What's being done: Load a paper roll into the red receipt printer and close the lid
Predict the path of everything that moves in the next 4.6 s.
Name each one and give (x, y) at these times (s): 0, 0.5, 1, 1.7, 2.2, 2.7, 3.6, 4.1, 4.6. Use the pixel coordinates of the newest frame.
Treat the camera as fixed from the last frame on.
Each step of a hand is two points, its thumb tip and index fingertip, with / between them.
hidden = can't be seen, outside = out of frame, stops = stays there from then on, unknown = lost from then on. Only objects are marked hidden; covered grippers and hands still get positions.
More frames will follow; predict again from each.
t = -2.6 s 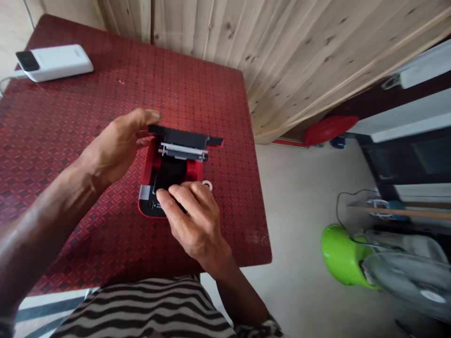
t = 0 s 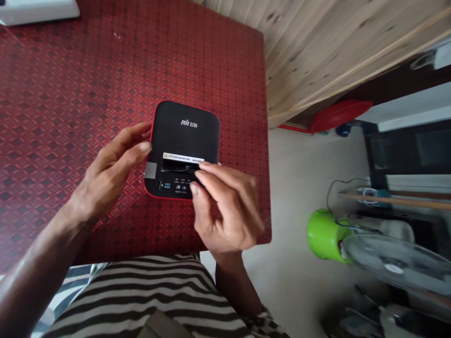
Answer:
red and black receipt printer: (183, 150) (184, 150) (186, 149) (187, 150) (185, 149) (187, 149) (185, 141) stops
black paper roll with white ends: hidden hidden hidden hidden hidden hidden (176, 143) (179, 143) (247, 146)
left hand: (152, 150)/(154, 127) (160, 171)/(157, 142) (159, 178)/(158, 143) (156, 177)/(157, 141) (156, 169)/(157, 143) (153, 168)/(159, 143) (155, 169)/(153, 142) (161, 179)/(151, 139) (162, 179)/(151, 138)
right hand: (197, 183)/(193, 175) (211, 182)/(209, 175) (212, 181)/(208, 175) (211, 180)/(207, 174) (212, 179)/(207, 174) (212, 180)/(208, 173) (176, 152)/(172, 141) (177, 148)/(173, 144) (230, 156)/(242, 143)

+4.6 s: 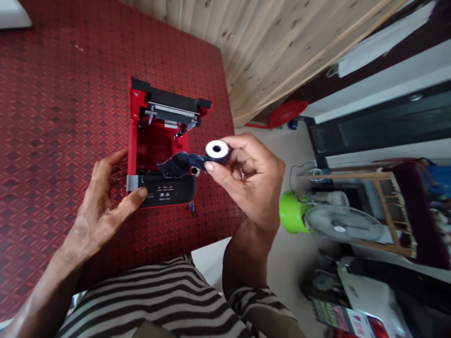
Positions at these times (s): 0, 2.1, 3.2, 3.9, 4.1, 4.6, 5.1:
black paper roll with white ends: (216, 152) (215, 161) (154, 153) (159, 158) stops
right hand: (204, 163)/(212, 151) (197, 176)/(207, 153) (161, 150)/(150, 154) (159, 181)/(155, 174) (163, 174)/(156, 173) (172, 169)/(167, 173) (153, 200)/(150, 189)

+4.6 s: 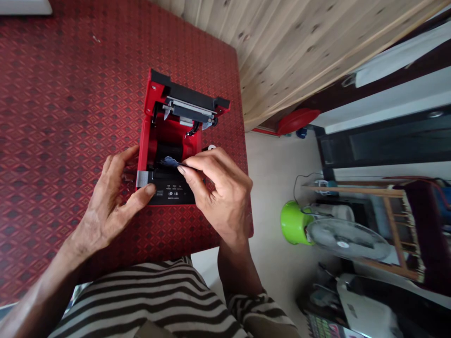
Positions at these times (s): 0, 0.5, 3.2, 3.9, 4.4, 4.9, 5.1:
red and black receipt printer: (175, 145) (175, 145) hidden (177, 158) stops
right hand: (184, 167)/(179, 171) (162, 197)/(160, 186) (173, 207)/(176, 195) (180, 211)/(184, 190) (179, 195)/(206, 158) (202, 197)/(223, 173) (204, 196)/(221, 174)

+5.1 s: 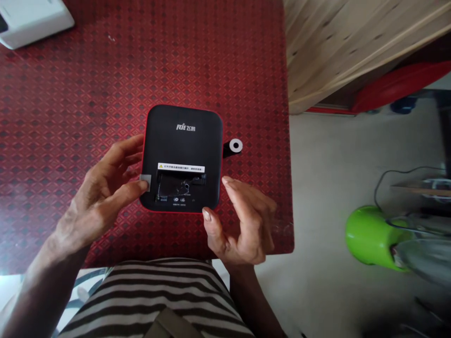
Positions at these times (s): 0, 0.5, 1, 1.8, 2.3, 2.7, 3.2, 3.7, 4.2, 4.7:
red and black receipt printer: (182, 159) (182, 156) (182, 147) (183, 148) (182, 148) (180, 147) stops
black paper roll with white ends: (179, 165) (179, 165) (179, 165) (173, 151) (176, 148) (273, 144) (238, 174) (223, 175) stops
black paper roll with white ends: (233, 146) (233, 146) (233, 146) (233, 146) (233, 146) (233, 146) (233, 146) (233, 146) (259, 141) (259, 166)
left hand: (153, 181)/(150, 138) (154, 178)/(149, 139) (147, 174)/(148, 140) (152, 182)/(143, 140) (151, 184)/(144, 145) (153, 182)/(144, 143) (155, 180)/(148, 138) (156, 179)/(148, 138) (157, 179)/(146, 138) (153, 180)/(144, 141)
right hand: (209, 207)/(229, 182) (213, 200)/(229, 178) (223, 185)/(224, 169) (182, 154)/(176, 151) (178, 150)/(174, 146) (248, 165)/(265, 144) (229, 184)/(236, 173) (254, 170)/(249, 161) (244, 149)/(251, 134) (227, 194)/(238, 156)

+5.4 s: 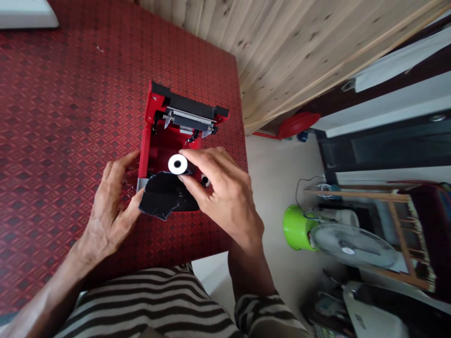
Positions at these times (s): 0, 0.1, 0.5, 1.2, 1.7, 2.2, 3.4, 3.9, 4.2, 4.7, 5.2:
black paper roll with white ends: (180, 165) (175, 159) (165, 155) (165, 153) (165, 155) (165, 155) (166, 155) (166, 151) (171, 156) stops
left hand: (148, 189)/(141, 154) (148, 188)/(142, 155) (149, 187)/(142, 153) (149, 187)/(141, 154) (151, 187)/(142, 153) (151, 187)/(143, 152) (149, 186)/(145, 151) (150, 186)/(141, 152) (151, 187)/(142, 153) (142, 178)/(139, 147) (169, 196)/(162, 173)
right hand: (186, 172)/(177, 155) (183, 167)/(173, 150) (176, 160)/(168, 161) (176, 159)/(168, 161) (171, 158)/(167, 160) (173, 161)/(168, 163) (175, 152)/(165, 154) (173, 151)/(162, 150) (179, 187)/(176, 165) (186, 200)/(180, 187) (183, 186)/(176, 186)

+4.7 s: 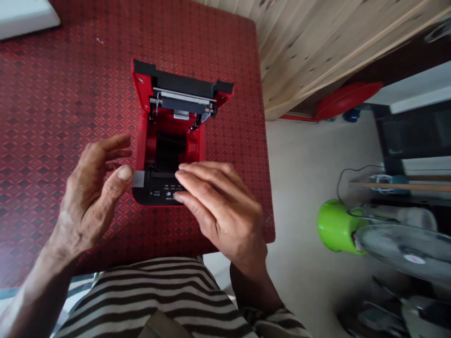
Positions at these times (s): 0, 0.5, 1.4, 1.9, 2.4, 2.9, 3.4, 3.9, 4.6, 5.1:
red and black receipt printer: (172, 141) (172, 141) (172, 141) (172, 141) (173, 148) (172, 156) (174, 154) (174, 155) (176, 155) hidden
left hand: (131, 171)/(131, 138) (165, 189)/(159, 166) (169, 162)/(167, 162) (166, 173)/(164, 166) (196, 71)/(190, 81) (168, 204)/(181, 166) (173, 212)/(186, 172) (114, 166)/(108, 139) (143, 176)/(141, 152) unknown
right hand: (179, 193)/(171, 180) (180, 178)/(174, 179) (182, 158)/(176, 168) (193, 184)/(183, 190) (193, 189)/(181, 187) (190, 193)/(182, 187) (188, 188)/(183, 182) (231, 200)/(229, 194) (210, 200)/(210, 186) (222, 196)/(222, 184)

